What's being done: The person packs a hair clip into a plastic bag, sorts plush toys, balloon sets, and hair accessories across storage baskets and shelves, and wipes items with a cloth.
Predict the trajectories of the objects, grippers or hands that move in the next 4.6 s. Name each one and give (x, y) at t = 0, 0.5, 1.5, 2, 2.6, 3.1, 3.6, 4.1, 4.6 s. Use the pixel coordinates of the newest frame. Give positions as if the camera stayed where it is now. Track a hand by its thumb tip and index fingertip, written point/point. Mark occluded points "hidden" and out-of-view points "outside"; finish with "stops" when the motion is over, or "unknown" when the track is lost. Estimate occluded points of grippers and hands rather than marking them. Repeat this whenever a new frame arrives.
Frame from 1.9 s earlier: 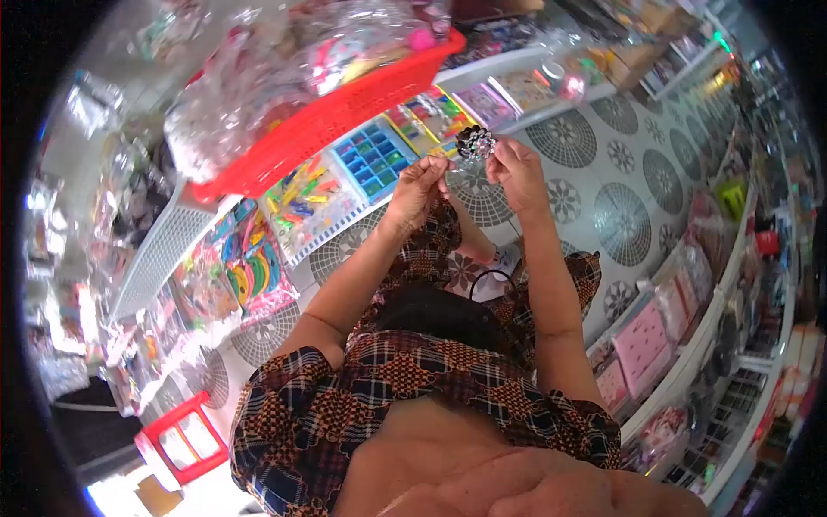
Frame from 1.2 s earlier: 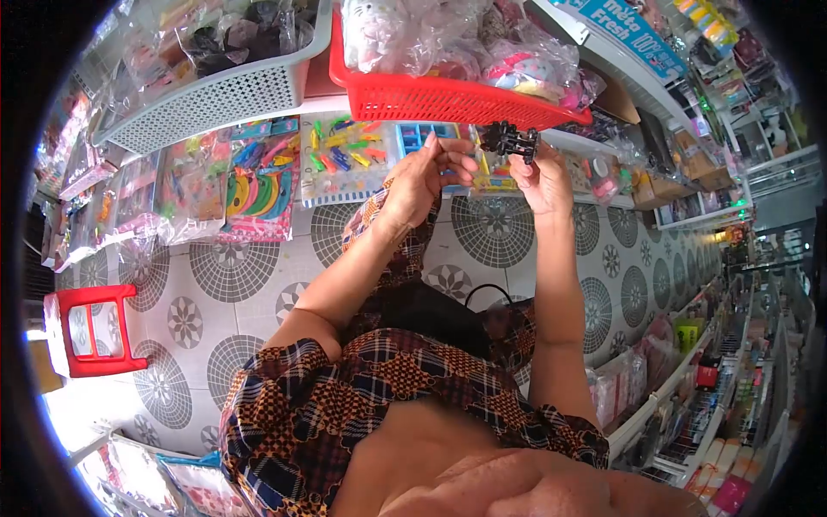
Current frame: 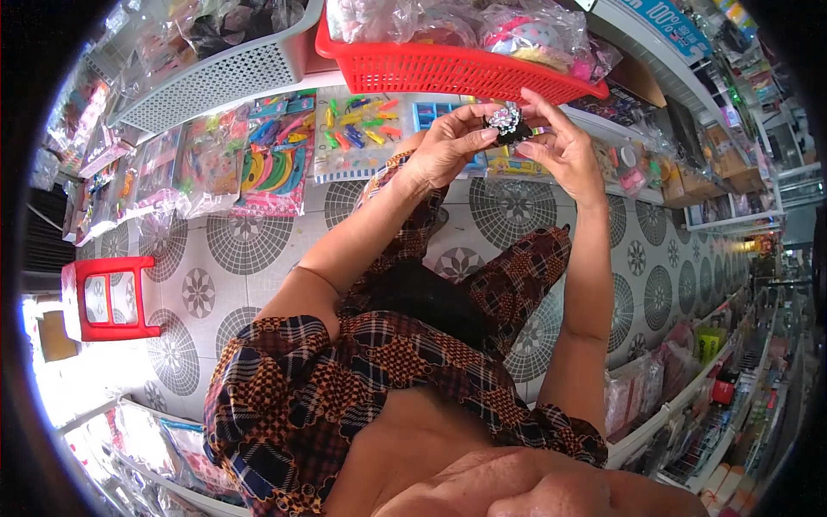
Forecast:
black jeweled hair claw clip: (507, 124) (542, 143) (541, 164) (556, 220) (550, 267) (535, 247) (536, 247) (550, 235) (547, 154)
small clear plastic bag: hidden hidden hidden hidden hidden hidden hidden (630, 455) (564, 175)
left hand: (492, 133)/(501, 111) (531, 161)/(539, 127) (531, 170)/(538, 146) (555, 215)/(559, 219) (549, 264)/(553, 267) (535, 243)/(540, 247) (534, 240)/(537, 246) (545, 234)/(558, 228) (542, 152)/(554, 141)
right hand: (521, 144)/(526, 96) (557, 157)/(557, 140) (557, 202)/(577, 169) (580, 404)/(586, 404) outside outside outside (621, 477)/(622, 476) (586, 174)/(585, 170)

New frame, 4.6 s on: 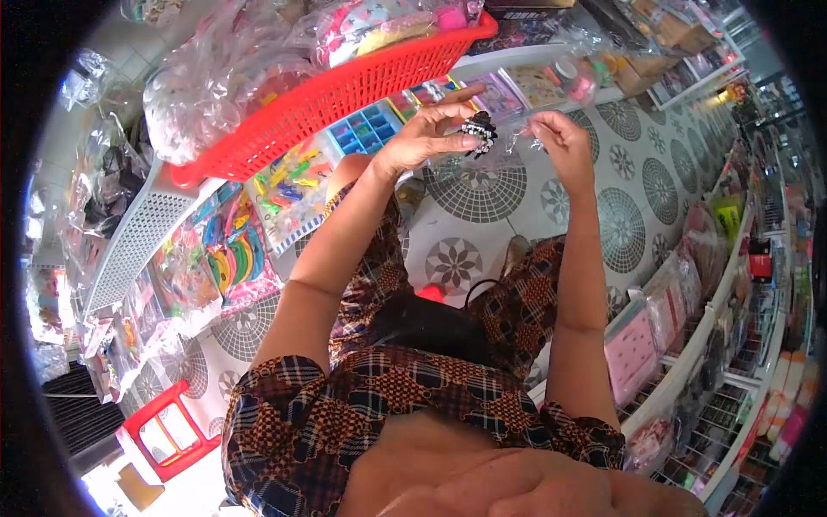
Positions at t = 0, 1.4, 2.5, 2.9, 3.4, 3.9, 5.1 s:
black jeweled hair claw clip: (478, 133) (575, 135) (567, 212) (569, 201) (587, 209) (589, 189) (597, 171)
small clear plastic bag: (512, 140) (534, 122) (529, 186) (541, 158) (562, 129) (553, 137) (542, 146)
left hand: (470, 136)/(479, 113) (515, 142)/(515, 122) (518, 183)/(561, 160) (530, 155)/(527, 105) (529, 129)/(530, 126) (526, 135)/(526, 131) (516, 130)/(514, 129)
right hand: (535, 127)/(532, 122) (591, 130)/(586, 124) (551, 194)/(550, 184) (551, 185)/(548, 189) (585, 183)/(564, 165) (570, 195)/(577, 153) (582, 176)/(601, 156)

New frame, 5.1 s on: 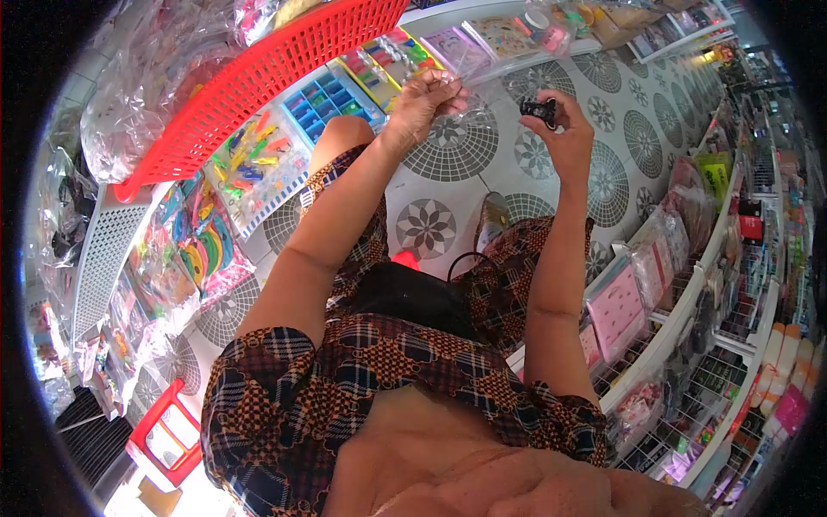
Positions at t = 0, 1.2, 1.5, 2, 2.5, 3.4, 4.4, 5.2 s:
black jeweled hair claw clip: (540, 112) (543, 120) (531, 123) (514, 114) (471, 147) (471, 175) (491, 135) (492, 125)
small clear plastic bag: (483, 94) (484, 88) (481, 89) (483, 91) (467, 107) (459, 112) stops
left hand: (456, 83)/(454, 81) (455, 81)/(453, 80) (456, 83)/(453, 81) (470, 102)/(446, 83) (424, 74)/(470, 71) (446, 92)/(451, 69) (441, 85)/(459, 85) (444, 87)/(463, 92)
right hand: (525, 119)/(543, 98) (571, 104)/(540, 104) (556, 104)/(525, 103) (498, 113)/(511, 108) (457, 162)/(469, 133) (455, 195)/(468, 164) (498, 130)/(487, 106) (481, 136)/(501, 117)

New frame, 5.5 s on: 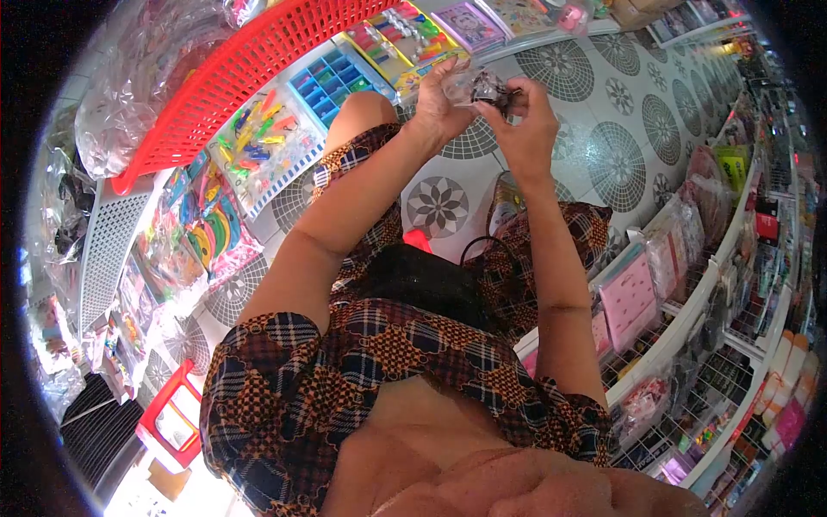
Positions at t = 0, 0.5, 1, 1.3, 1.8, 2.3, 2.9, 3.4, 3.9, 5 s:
black jeweled hair claw clip: (491, 92) (502, 87) (482, 96) (487, 97) (485, 86) (482, 87) (496, 80) (531, 79) (541, 75) (552, 102)
small clear plastic bag: (470, 87) (474, 83) (468, 84) (474, 83) (478, 80) (477, 79) (487, 77) (511, 78) (512, 82) (533, 87)
left hand: (453, 57)/(473, 64) (445, 53)/(467, 59) (439, 52)/(476, 61) (426, 50)/(461, 53) (446, 53)/(485, 59) (441, 60)/(489, 58) (462, 58)/(504, 72) (490, 71)/(518, 71) (489, 66)/(522, 58) (523, 66)/(557, 56)
right hand: (481, 105)/(510, 84) (488, 98)/(513, 83) (477, 111)/(497, 87) (482, 111)/(499, 86) (481, 102)/(506, 72) (490, 101)/(499, 73) (502, 102)/(498, 71) (536, 96)/(555, 75) (555, 96)/(568, 86) (579, 100)/(575, 88)

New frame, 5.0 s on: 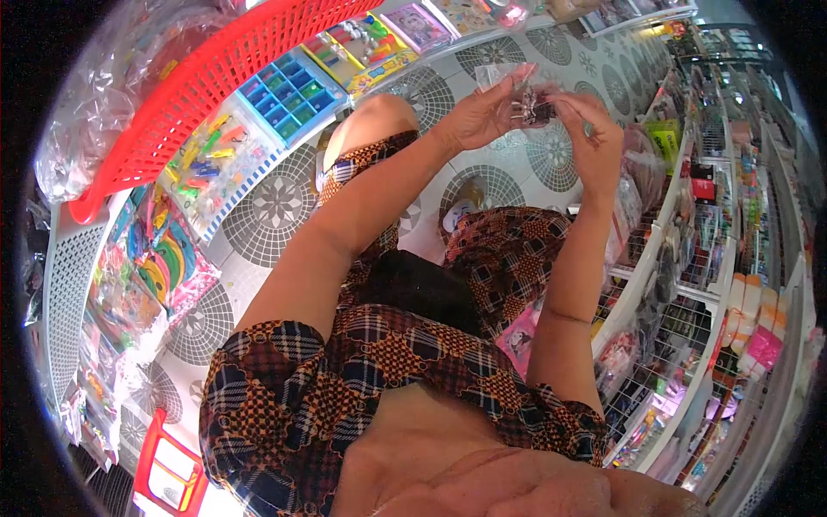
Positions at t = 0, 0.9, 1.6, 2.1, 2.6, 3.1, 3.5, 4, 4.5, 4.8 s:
black jeweled hair claw clip: (532, 109) (515, 111) (504, 110) (501, 111) (493, 101) (510, 120) (515, 123) (528, 115) (521, 110) (523, 118)
small clear plastic bag: (516, 96) (506, 98) (499, 106) (505, 104) (496, 97) (514, 109) (522, 115) (514, 110) stops
left hand: (507, 76)/(533, 66) (493, 77)/(519, 72) (487, 75)/(515, 80) (488, 80)/(517, 88) (502, 119)/(514, 89) (513, 125)/(519, 89) (518, 112)/(521, 102) (520, 113)/(524, 103) (512, 118)/(520, 90) (512, 127)/(525, 97)
right hand: (560, 109)/(556, 98) (540, 118)/(540, 110) (542, 126)/(547, 115) (526, 131)/(530, 119) (525, 125)/(528, 103) (562, 129)/(550, 118) (567, 128)/(565, 110) (546, 124)/(548, 119) (568, 119)/(562, 116) (561, 133)/(552, 119)

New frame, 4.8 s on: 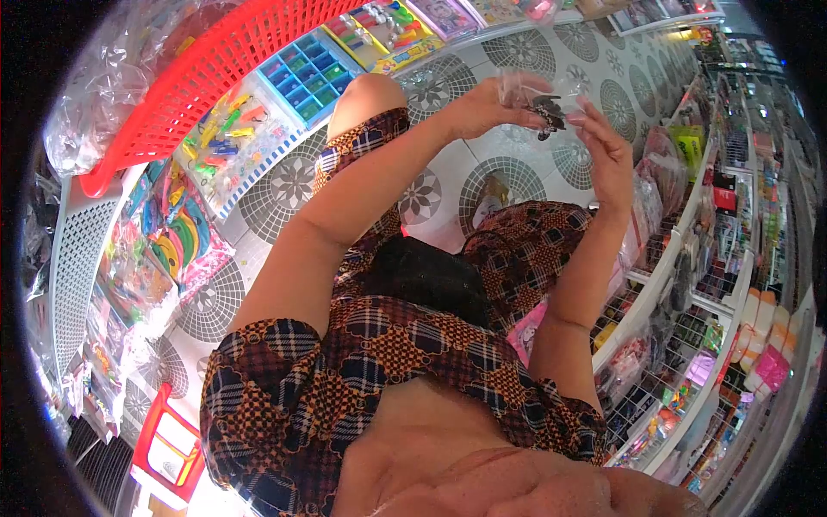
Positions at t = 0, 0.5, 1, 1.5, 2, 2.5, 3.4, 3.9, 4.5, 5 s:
black jeweled hair claw clip: (547, 114) (553, 124) (565, 122) (549, 128) (536, 110) (536, 155) (545, 159) (556, 163) (561, 167) (553, 168)
small clear plastic bag: (534, 100) (545, 115) (550, 112) (551, 123) (538, 105) (541, 145) (555, 150) (564, 153) (566, 162) (558, 166)
left hand: (536, 122)/(550, 92) (541, 131)/(551, 105) (540, 128)/(554, 104) (539, 144)/(559, 116) (535, 99)/(544, 90) (531, 136)/(548, 135) (546, 136)/(552, 128) (552, 133)/(559, 133) (544, 135)/(549, 143) (552, 159)/(549, 152)
right hand: (585, 132)/(577, 117) (563, 141)/(567, 129) (579, 135)/(574, 125) (560, 141)/(556, 128) (567, 145)/(568, 132) (578, 160)/(579, 151) (568, 161)/(575, 160) (577, 162)/(585, 163) (586, 175)/(590, 167) (569, 170)/(582, 161)

